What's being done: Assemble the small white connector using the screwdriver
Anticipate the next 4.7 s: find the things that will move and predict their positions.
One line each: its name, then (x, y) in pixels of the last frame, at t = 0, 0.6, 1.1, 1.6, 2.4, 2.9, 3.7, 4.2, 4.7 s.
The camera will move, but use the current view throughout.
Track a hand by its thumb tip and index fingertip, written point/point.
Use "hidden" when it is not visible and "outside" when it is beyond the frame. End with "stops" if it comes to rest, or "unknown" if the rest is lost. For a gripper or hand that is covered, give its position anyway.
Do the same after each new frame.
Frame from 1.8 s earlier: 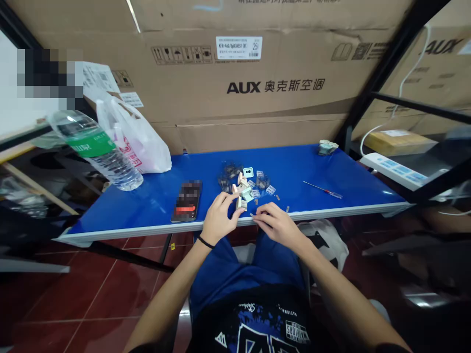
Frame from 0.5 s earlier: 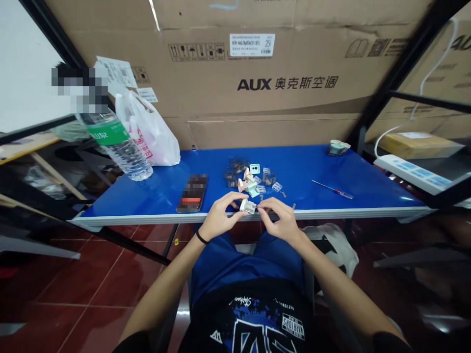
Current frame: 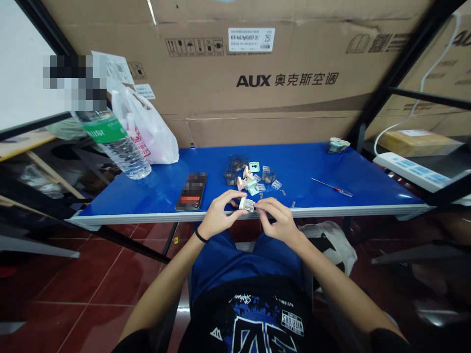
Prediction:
red-handled screwdriver: (333, 187) (333, 187) (333, 187) (327, 181) (322, 160) (295, 177) (277, 180) (267, 184) (266, 183)
right hand: (261, 211)/(253, 208) (259, 212)/(248, 208) (256, 210)/(245, 205) (314, 178)/(310, 174) (336, 150)/(329, 155) (302, 164)/(298, 174) (288, 168)/(283, 176) (277, 175)/(273, 182) (275, 175)/(271, 182)

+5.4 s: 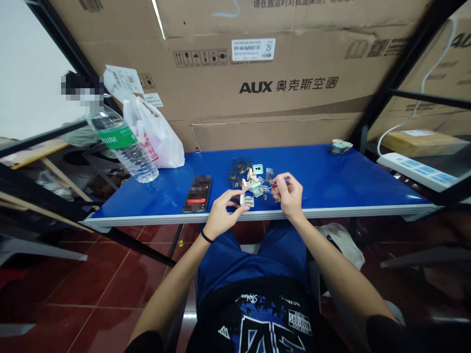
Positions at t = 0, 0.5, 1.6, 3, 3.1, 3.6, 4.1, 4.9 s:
right hand: (279, 177)/(275, 184) (279, 178)/(275, 185) (278, 177)/(275, 184) (279, 176)/(276, 183) (280, 175)/(277, 182) (283, 173)/(279, 181) (274, 176)/(272, 184) (269, 180)/(268, 187)

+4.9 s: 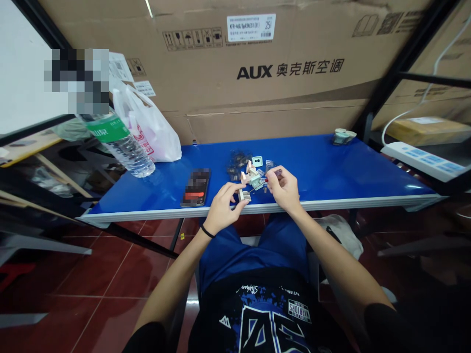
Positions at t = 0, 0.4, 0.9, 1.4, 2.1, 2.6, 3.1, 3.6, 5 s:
red-handled screwdriver: (266, 178) (266, 180) (272, 177) (278, 174) (279, 173) (279, 173) (279, 170) (264, 176) (261, 187)
right hand: (268, 172)/(268, 180) (269, 172)/(268, 179) (278, 168)/(276, 174) (288, 164)/(284, 171) (288, 163)/(284, 172) (286, 165)/(282, 172) (290, 162)/(285, 168) (267, 179)/(263, 177) (254, 191)/(249, 188)

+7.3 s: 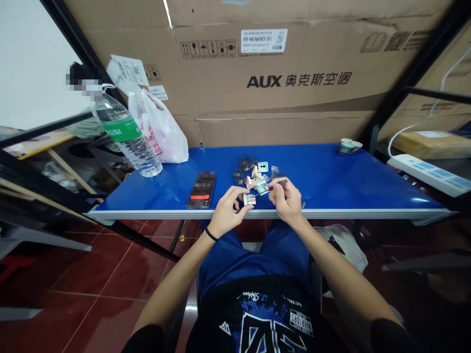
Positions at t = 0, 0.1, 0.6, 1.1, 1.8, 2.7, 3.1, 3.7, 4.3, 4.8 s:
red-handled screwdriver: (268, 184) (268, 184) (268, 184) (266, 184) (261, 181) (261, 180) (261, 178) (262, 180) (258, 184) (259, 186)
right hand: (275, 184)/(269, 188) (275, 185)/(269, 188) (276, 183)/(269, 188) (273, 184)/(267, 188) (271, 180)/(262, 164) (262, 181)/(259, 172) (267, 179)/(263, 162) (269, 178)/(261, 163) (268, 182)/(259, 168) (267, 187)/(258, 170)

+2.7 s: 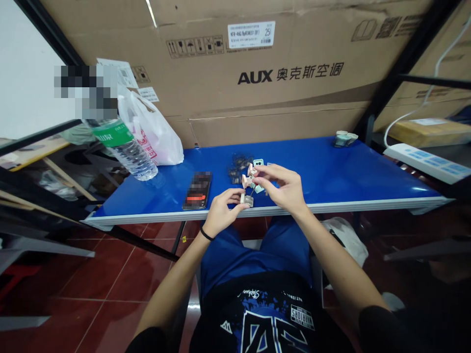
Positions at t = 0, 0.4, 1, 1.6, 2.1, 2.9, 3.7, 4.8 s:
small white connector: (247, 200) (248, 200) (246, 199) (244, 199) (242, 201) (241, 204) (239, 203) (234, 199)
red-handled screwdriver: (255, 178) (255, 176) (255, 178) (251, 183) (250, 185) (244, 179) (256, 171) (265, 179)
left hand: (250, 204)/(247, 193) (250, 205)/(246, 193) (249, 203)/(244, 192) (245, 203)/(245, 190) (241, 203)/(243, 190) (237, 202)/(249, 193) (236, 203)/(245, 192) (233, 196)/(242, 191)
right hand: (255, 179)/(252, 170) (260, 176)/(255, 160) (262, 176)/(253, 161) (261, 180)/(250, 167) (259, 185)/(249, 169) (242, 162)/(235, 146) (260, 151)/(256, 138) (270, 167)/(271, 160)

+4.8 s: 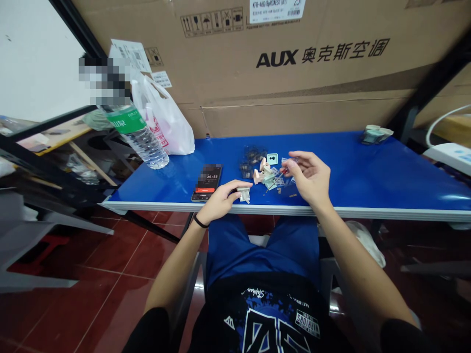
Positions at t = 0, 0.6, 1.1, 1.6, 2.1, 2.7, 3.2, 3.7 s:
small white connector: (244, 194) (242, 191) (241, 190) (243, 192) (243, 194) (243, 191) (242, 194) (234, 191)
red-handled screwdriver: (280, 176) (279, 176) (281, 188) (282, 185) (280, 188) (275, 194) stops
left hand: (244, 192)/(253, 186) (239, 188)/(249, 183) (238, 186)/(249, 183) (251, 195)/(253, 189) (253, 197)/(255, 192) (237, 199)/(253, 182) (236, 196)/(250, 184) (232, 193)/(241, 181)
right hand: (287, 163)/(288, 155) (283, 170)/(288, 166) (286, 183)/(292, 181) (291, 181)/(297, 180) (289, 183)/(296, 183) (279, 200)/(278, 199) (277, 201)/(272, 200) (252, 211)/(246, 206)

